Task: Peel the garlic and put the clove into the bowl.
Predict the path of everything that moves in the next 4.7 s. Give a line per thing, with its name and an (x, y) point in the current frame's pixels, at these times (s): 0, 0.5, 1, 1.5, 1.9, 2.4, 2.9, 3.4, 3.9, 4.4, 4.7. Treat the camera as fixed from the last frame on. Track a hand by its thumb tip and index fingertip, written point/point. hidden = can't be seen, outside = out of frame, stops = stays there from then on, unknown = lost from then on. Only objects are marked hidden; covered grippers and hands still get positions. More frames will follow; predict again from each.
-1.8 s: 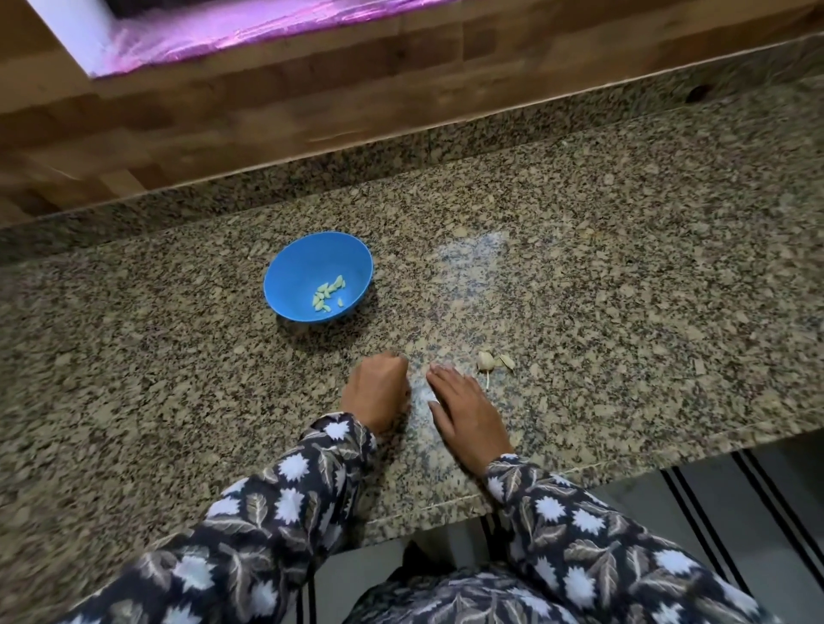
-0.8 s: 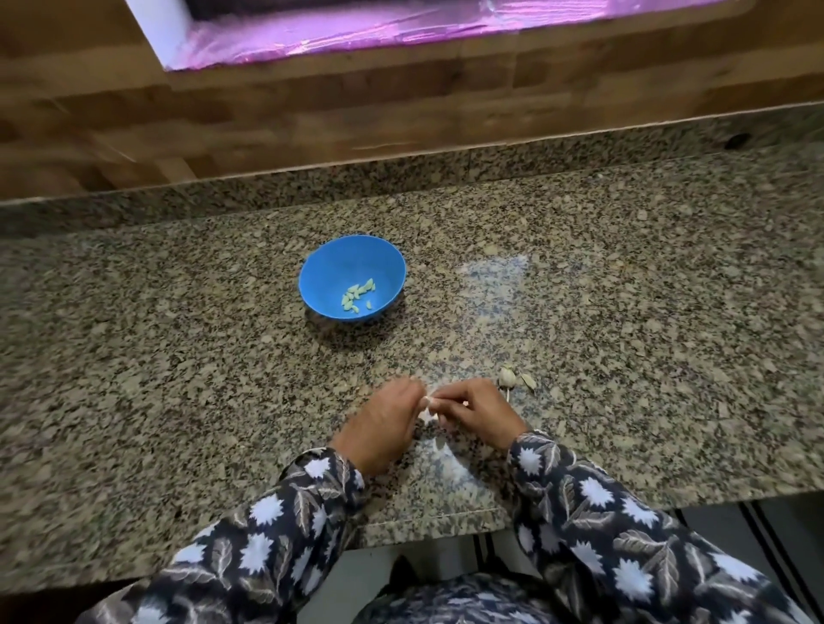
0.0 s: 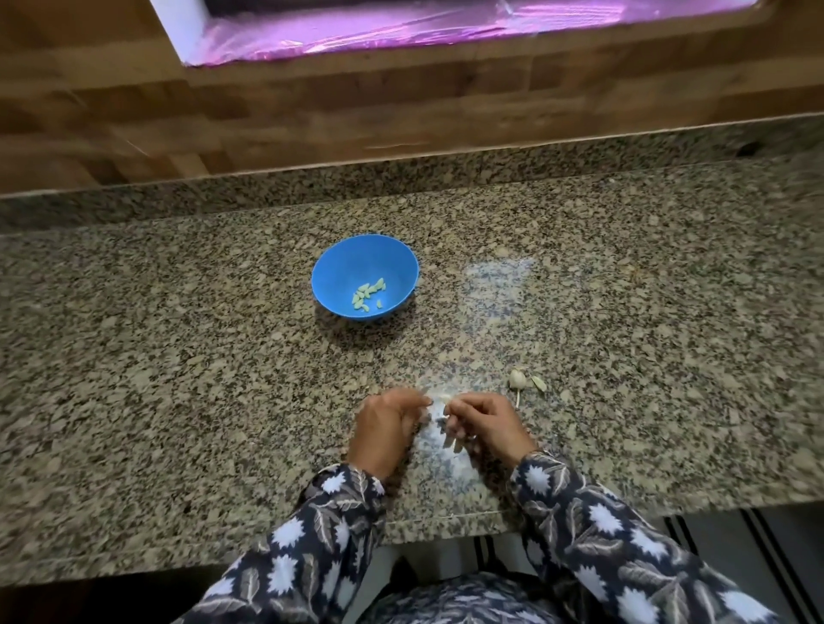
left hand: (418, 401)/(427, 386) (444, 408)/(443, 424) (451, 407)/(452, 428) (444, 404)/(440, 421) (444, 409)/(455, 425) (434, 415)/(443, 415) (436, 414)/(442, 412) (432, 409)/(438, 412) (442, 415)/(433, 409) (438, 413)/(431, 394) (442, 417)/(443, 405)
right hand: (448, 404)/(444, 416) (449, 414)/(442, 412) (455, 406)/(449, 411) (454, 413)/(452, 422) (452, 405)/(446, 419) (458, 403)/(448, 375) (446, 409)/(446, 404) (447, 409)/(442, 406) (452, 406)/(444, 417) (453, 404)/(451, 387) (444, 413)/(439, 402)

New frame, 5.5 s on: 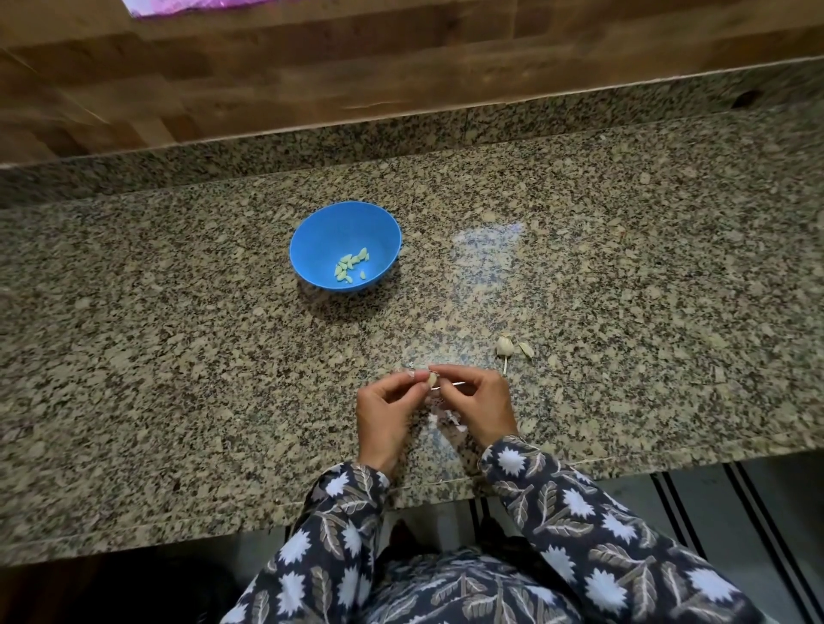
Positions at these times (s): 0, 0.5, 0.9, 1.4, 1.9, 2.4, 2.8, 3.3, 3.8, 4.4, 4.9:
small garlic clove: (433, 380) (436, 381) (440, 380) (431, 377) (433, 378) (433, 382) (431, 387) (429, 383) (392, 375) (293, 387) (293, 387)
garlic skin scraps: hidden hidden hidden hidden hidden hidden hidden hidden (444, 386) (450, 407) (435, 428)
left hand: (425, 388)/(427, 374) (434, 392)/(431, 371) (435, 391)/(435, 371) (428, 386)/(425, 370) (425, 388)/(425, 374) (423, 390)/(423, 377) (425, 388)/(421, 373) (421, 389)/(419, 371) (384, 381)/(381, 366) (364, 397)/(339, 366) (496, 411)/(500, 376)
right hand: (435, 383)/(429, 365) (434, 382)/(432, 372) (441, 383)/(437, 376) (434, 382)/(433, 365) (440, 380)/(438, 371) (441, 387)/(435, 376) (433, 387)/(427, 377) (448, 376)/(439, 380) (445, 386)/(445, 380) (491, 376)/(487, 371) (543, 389)/(537, 381)

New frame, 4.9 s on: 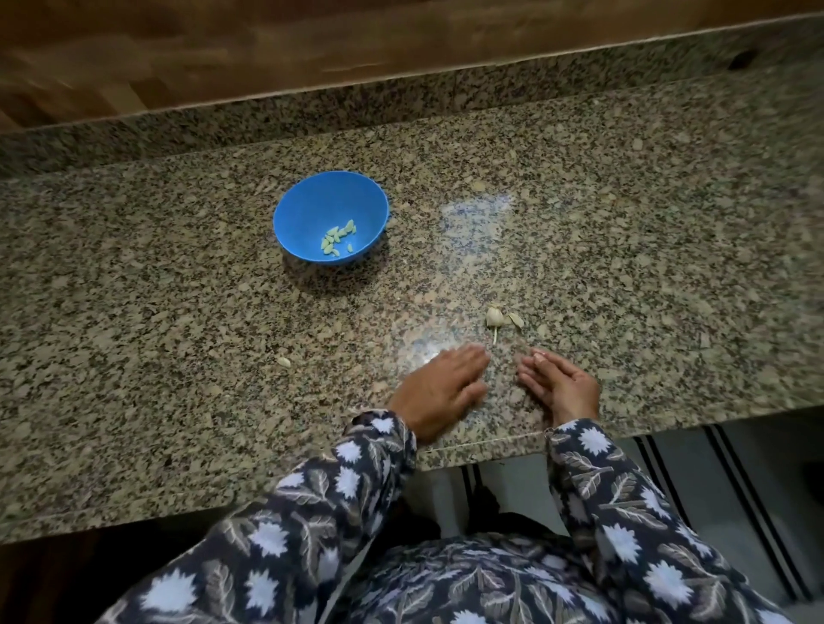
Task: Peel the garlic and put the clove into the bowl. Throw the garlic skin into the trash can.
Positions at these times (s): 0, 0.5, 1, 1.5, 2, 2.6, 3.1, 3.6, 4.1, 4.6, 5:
small garlic clove: (283, 360) (283, 360) (283, 360) hidden hidden hidden hidden hidden hidden (313, 246) hidden
garlic skin scraps: (426, 398) (410, 419) (333, 445) outside outside outside hidden hidden hidden hidden hidden
left hand: (486, 380)/(489, 346) (398, 430)/(418, 406) (326, 442)/(329, 425) outside outside outside outside outside (300, 384)/(297, 363) (314, 250)/(305, 240) (341, 226)/(340, 224)
right hand: (532, 358)/(526, 351) (464, 366)/(459, 361) (363, 404)/(359, 402) outside outside outside (92, 608)/outside outside (410, 382)/(404, 366) (489, 314)/(494, 288) (476, 321)/(480, 298)

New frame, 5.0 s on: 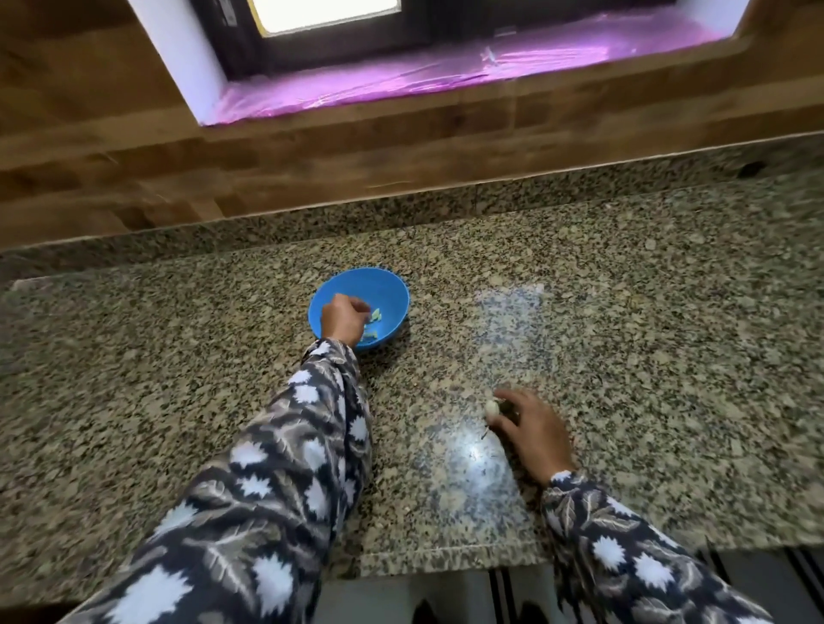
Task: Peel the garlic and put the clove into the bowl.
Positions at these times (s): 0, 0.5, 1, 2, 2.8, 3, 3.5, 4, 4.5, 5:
garlic clove: (485, 444) (485, 444) (485, 444) (427, 437) hidden hidden hidden hidden (447, 437) (434, 433)
garlic bulb with stem: (493, 408) (451, 413) (494, 400) hidden (544, 405) stops
left hand: (367, 315)/(366, 313) (451, 421)/(447, 409) (496, 396)/(489, 377) (419, 431)/(427, 425) (440, 451)/(440, 444) (432, 432)/(428, 422) (432, 432)/(431, 426) (432, 431)/(433, 428) (444, 430)/(449, 418) (446, 424)/(444, 446)
right hand: (487, 411)/(492, 388) (456, 421)/(454, 405) (522, 433)/(539, 397) (502, 419)/(508, 381) (453, 449)/(462, 405) (454, 449)/(463, 406) (453, 449)/(461, 406) (452, 450)/(460, 407) (443, 435)/(431, 426) (442, 428)/(438, 430)

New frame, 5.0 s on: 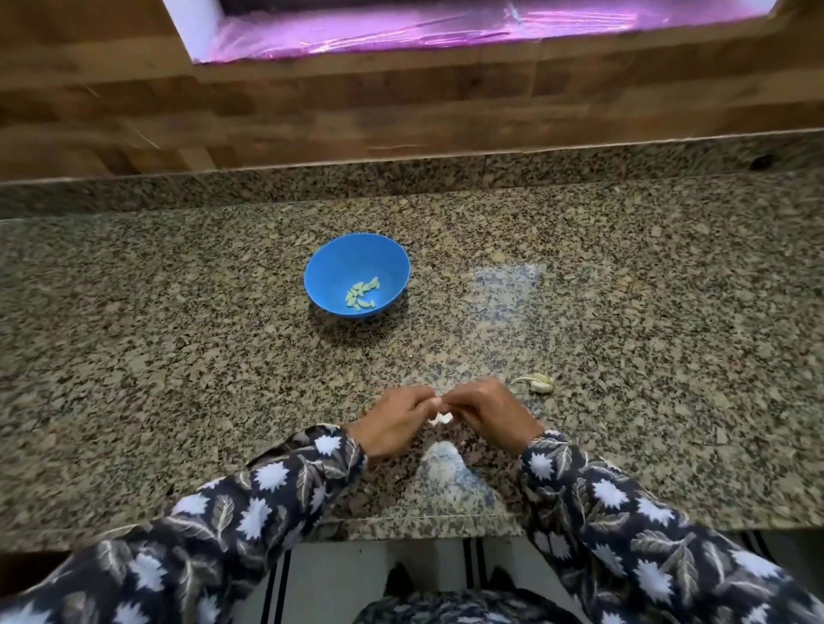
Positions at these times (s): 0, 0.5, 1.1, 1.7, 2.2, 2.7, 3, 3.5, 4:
left hand: (443, 396)/(439, 417) (431, 405)/(428, 415) (446, 394)/(451, 390) (441, 412)/(440, 398) (439, 413)/(437, 399) (444, 412)/(444, 401) (437, 410)/(441, 399) (435, 403)/(440, 394) (442, 400)/(445, 385)
right hand: (439, 400)/(433, 402) (444, 414)/(448, 421) (447, 399)/(448, 390) (447, 402)/(438, 406) (447, 404)/(441, 402) (451, 398)/(444, 400) (444, 403)/(443, 397) (449, 396)/(444, 397) (446, 392)/(444, 389)

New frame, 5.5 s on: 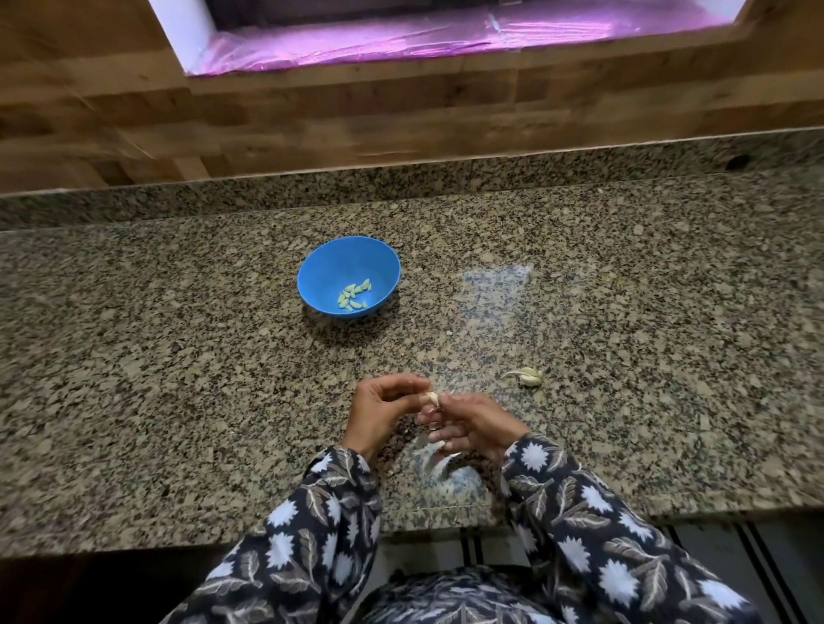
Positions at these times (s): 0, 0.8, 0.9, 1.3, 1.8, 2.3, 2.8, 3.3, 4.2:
garlic clove: (433, 399) (434, 405) (433, 403) (432, 389) (431, 399) (433, 404) (424, 415) (427, 411) (433, 410)
left hand: (427, 403)/(427, 384) (433, 401)/(426, 419) (430, 402)/(433, 422) (424, 387)/(425, 396) (424, 396)/(428, 410) (429, 401)/(427, 417) (423, 423)/(425, 413) (420, 419)/(419, 403) (423, 417)/(425, 407)
right hand: (434, 401)/(421, 409) (435, 405)/(434, 408) (433, 398)/(433, 407) (439, 391)/(433, 401) (436, 401)/(431, 399) (441, 397)/(443, 415) (450, 397)/(448, 419) (443, 416)/(438, 403) (434, 415)/(430, 402)

